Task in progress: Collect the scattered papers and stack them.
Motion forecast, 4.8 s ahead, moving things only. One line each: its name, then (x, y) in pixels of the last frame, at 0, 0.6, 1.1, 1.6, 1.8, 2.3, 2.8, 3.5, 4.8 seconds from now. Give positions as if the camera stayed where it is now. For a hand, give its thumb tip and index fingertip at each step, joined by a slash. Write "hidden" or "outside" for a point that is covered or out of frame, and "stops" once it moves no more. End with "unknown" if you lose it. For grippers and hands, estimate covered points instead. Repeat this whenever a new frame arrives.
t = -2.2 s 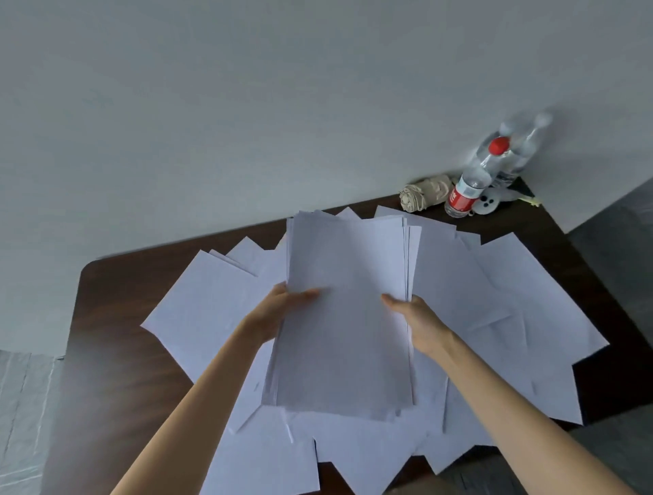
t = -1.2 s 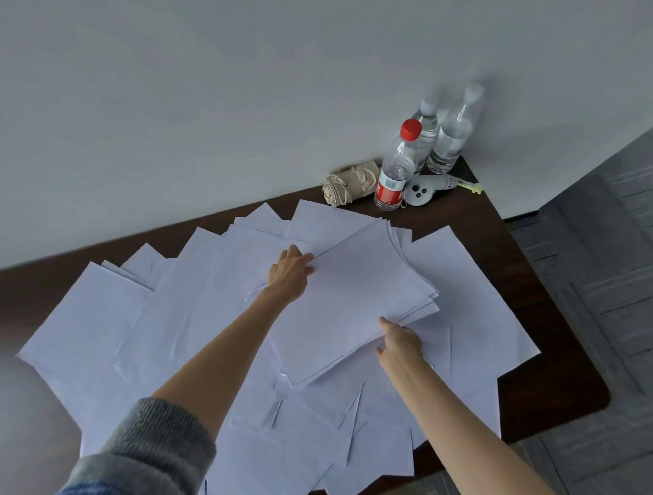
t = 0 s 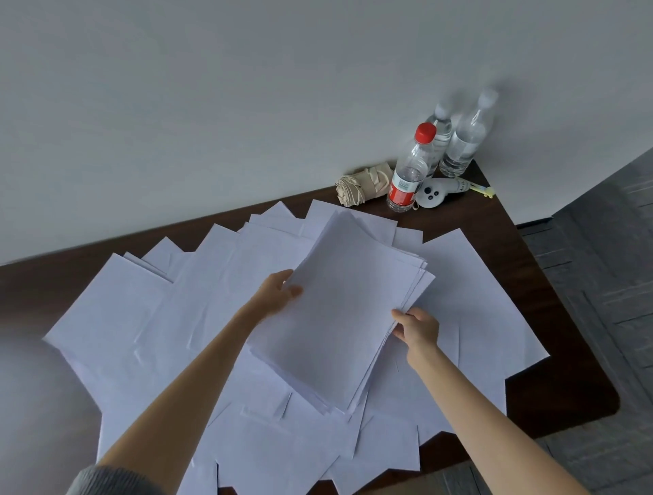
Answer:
stack of white paper: (340, 308) (319, 320) (297, 304) (290, 306) (292, 307) (291, 306) (328, 301) (340, 296) (360, 300)
white paper sheet: hidden (389, 336) (384, 345) (379, 357) (379, 357) (379, 357) hidden hidden hidden
white paper sheet: (362, 225) (362, 225) (362, 225) (362, 225) (362, 225) (353, 270) (378, 294) hidden hidden
white paper sheet: hidden hidden hidden hidden hidden hidden hidden (253, 307) (286, 269)
left hand: (297, 290)/(303, 282) (274, 316)/(275, 308) (249, 313)/(252, 300) (244, 321)/(244, 308) (248, 323)/(250, 311) (247, 320)/(251, 310) (286, 313)/(286, 304) (241, 293)/(222, 283) (227, 267)/(229, 284)
right hand: (392, 315)/(397, 318) (399, 336)/(404, 333) (408, 317)/(417, 328) (401, 315)/(402, 307) (374, 302)/(375, 304) (373, 308)/(383, 308) (389, 293)/(401, 307) (376, 299)/(373, 286) (383, 286)/(384, 292)

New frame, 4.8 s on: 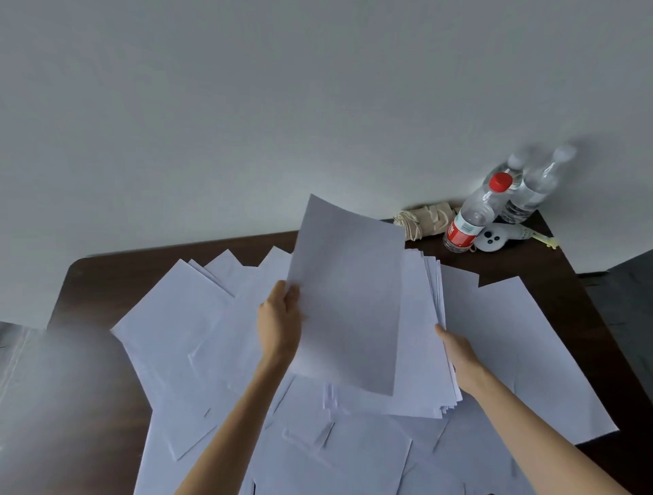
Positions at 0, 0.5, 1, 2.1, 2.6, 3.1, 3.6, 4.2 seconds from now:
stack of white paper: (408, 335) (389, 328) (395, 346) (365, 388) (360, 392) (385, 373) (403, 352) (384, 381)
white paper sheet: (345, 296) (381, 326) hidden hidden hidden hidden hidden hidden
white paper sheet: hidden hidden hidden (407, 322) (414, 334) (421, 331) hidden hidden
left hand: (289, 287)/(290, 303) (342, 333)/(339, 336) (349, 321)/(357, 321) (335, 399)/(337, 395) (324, 401)/(326, 393) (345, 377)/(346, 369) (369, 370)/(345, 363) (354, 389)/(358, 385)
right hand: (434, 324)/(433, 330) (419, 337)/(419, 330) (434, 350)/(425, 333) (434, 362)/(430, 350) (436, 342)/(454, 341) (428, 343)/(432, 349) (449, 358)/(441, 343) (456, 350)/(469, 335)

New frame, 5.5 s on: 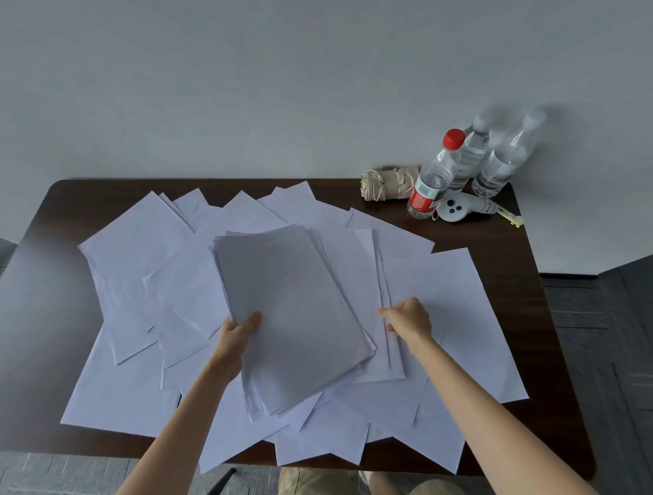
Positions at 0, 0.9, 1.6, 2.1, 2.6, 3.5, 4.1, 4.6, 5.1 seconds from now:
stack of white paper: (291, 316) (280, 295) (360, 307) (379, 308) (393, 302) (262, 275) (261, 251) (263, 245) (275, 255)
few white paper sheets: (362, 301) (374, 290) (426, 309) (435, 302) hidden hidden hidden hidden hidden
left hand: (260, 315)/(264, 313) (248, 294)/(253, 291) (332, 302)/(333, 301) (346, 287)/(348, 292) (361, 296)/(365, 288) (235, 264)/(239, 270) (244, 221)/(251, 219) (247, 199)/(242, 208) (260, 219)/(253, 224)
right hand: (379, 312)/(395, 314) (396, 291)/(394, 290) (430, 299)/(442, 288) (442, 294)/(446, 310) (433, 294)/(438, 301) (320, 266)/(318, 282) (308, 278)/(305, 279) (317, 272)/(314, 276) (302, 264)/(309, 251)

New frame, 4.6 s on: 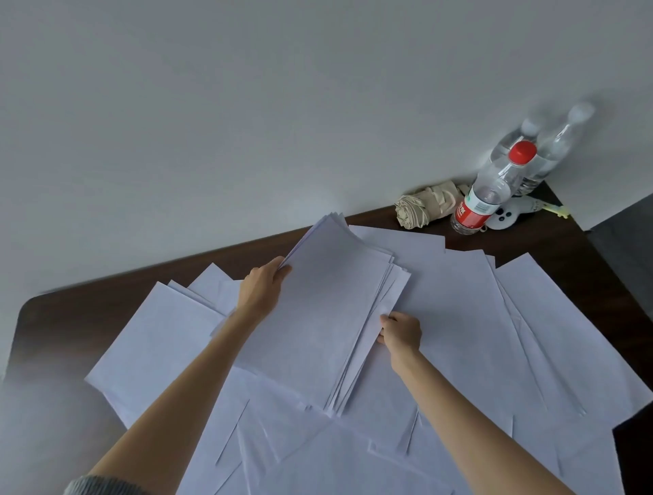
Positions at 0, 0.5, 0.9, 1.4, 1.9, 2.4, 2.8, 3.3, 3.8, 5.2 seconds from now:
stack of white paper: (318, 312) (334, 319) (363, 329) (410, 356) (434, 373) (452, 372) (447, 370) (432, 368) (386, 357) (325, 341)
white paper sheet: hidden hidden hidden hidden (331, 387) (346, 370) (327, 377) (333, 377) hidden hidden
white paper sheet: hidden hidden hidden hidden hidden hidden hidden hidden (479, 323) (435, 317)
left hand: (286, 265)/(281, 276) (301, 281)/(294, 289) (318, 298)/(325, 301) (321, 368)/(318, 366) (313, 389)/(276, 400) (320, 388)/(313, 389) (309, 388)/(306, 388) (313, 387)/(301, 380) (328, 372)/(337, 390) (304, 406)/(303, 392)
right hand: (386, 324)/(389, 332) (371, 322)/(372, 304) (403, 315)/(399, 301) (439, 334)/(432, 321) (462, 346)/(456, 332) (482, 346)/(475, 330) (480, 346)/(471, 328) (467, 345)/(461, 330) (421, 340)/(417, 326) (492, 347)/(511, 347)

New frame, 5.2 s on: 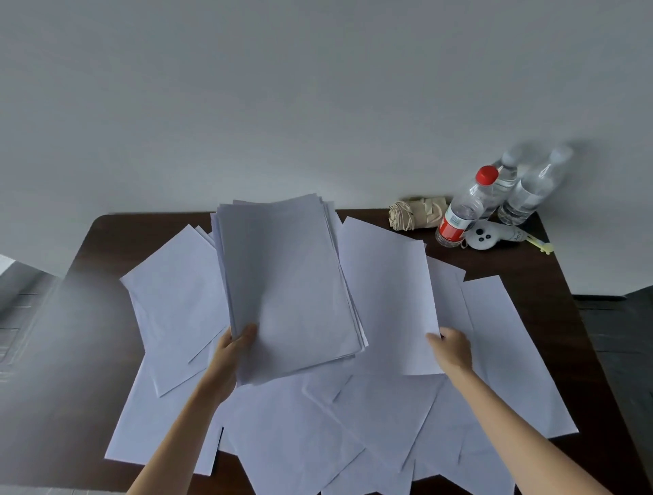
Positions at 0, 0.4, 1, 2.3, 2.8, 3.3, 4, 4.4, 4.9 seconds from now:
stack of white paper: (289, 289) (353, 305) (389, 316) (357, 324) (352, 333) (354, 332) (344, 328) (323, 318) (321, 314)
white paper sheet: (388, 301) (421, 317) hidden hidden hidden hidden hidden hidden hidden
white paper sheet: (383, 408) (383, 408) (383, 408) (383, 408) (383, 408) (421, 383) (439, 374) (416, 391) (416, 391)
white paper sheet: hidden hidden hidden (389, 249) (389, 249) (389, 249) (389, 249) (389, 249) (385, 272)
left hand: (256, 326)/(262, 323) (317, 336)/(323, 332) (354, 334)/(349, 334) (307, 330)/(319, 344) (320, 353)/(317, 347) (317, 354)/(315, 340) (307, 350)/(309, 341) (290, 345)/(292, 335) (286, 343)/(289, 334)
right hand: (434, 343)/(445, 342) (436, 355)/(439, 370) (425, 334)/(422, 328) (397, 352)/(394, 334) (432, 350)/(434, 342) (448, 343)/(454, 346) (454, 322)/(461, 323) (405, 306)/(413, 309) (404, 307)/(408, 313)

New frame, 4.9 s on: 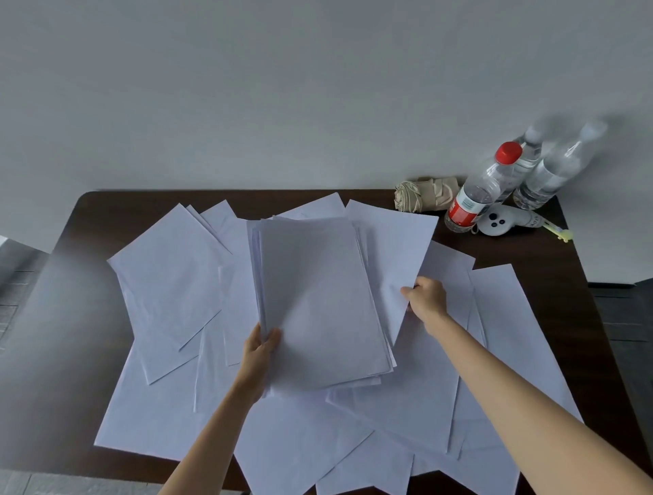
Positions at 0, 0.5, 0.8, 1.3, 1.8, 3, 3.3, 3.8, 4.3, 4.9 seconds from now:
stack of white paper: (318, 302) (327, 310) (344, 320) (374, 325) (397, 335) (403, 338) (406, 340) (399, 345) (404, 341) (400, 331)
white paper sheet: (410, 383) (410, 383) (410, 383) (464, 471) hidden hidden hidden hidden hidden hidden
white paper sheet: (390, 265) (449, 352) (478, 378) (496, 375) hidden hidden hidden hidden hidden hidden
pair of white paper sheets: hidden hidden hidden (286, 331) (286, 331) (269, 293) (299, 286) (390, 333) (406, 340) (406, 334)
left hand: (280, 332)/(284, 323) (289, 336)/(291, 326) (303, 344)/(305, 333) (330, 344)/(330, 335) (335, 340)/(333, 344) (241, 283)/(246, 284) (259, 243)/(265, 249) (352, 305)/(342, 297) (360, 306)/(334, 289) (361, 295)/(376, 295)
right hand: (407, 296)/(411, 302) (460, 351)/(470, 348) (450, 356)/(465, 358) (456, 327)/(454, 337) (434, 346)/(433, 331) (442, 347)/(441, 334) (440, 345)/(439, 334) (448, 334)/(440, 332) (446, 349)/(444, 332) (426, 328)/(419, 308)

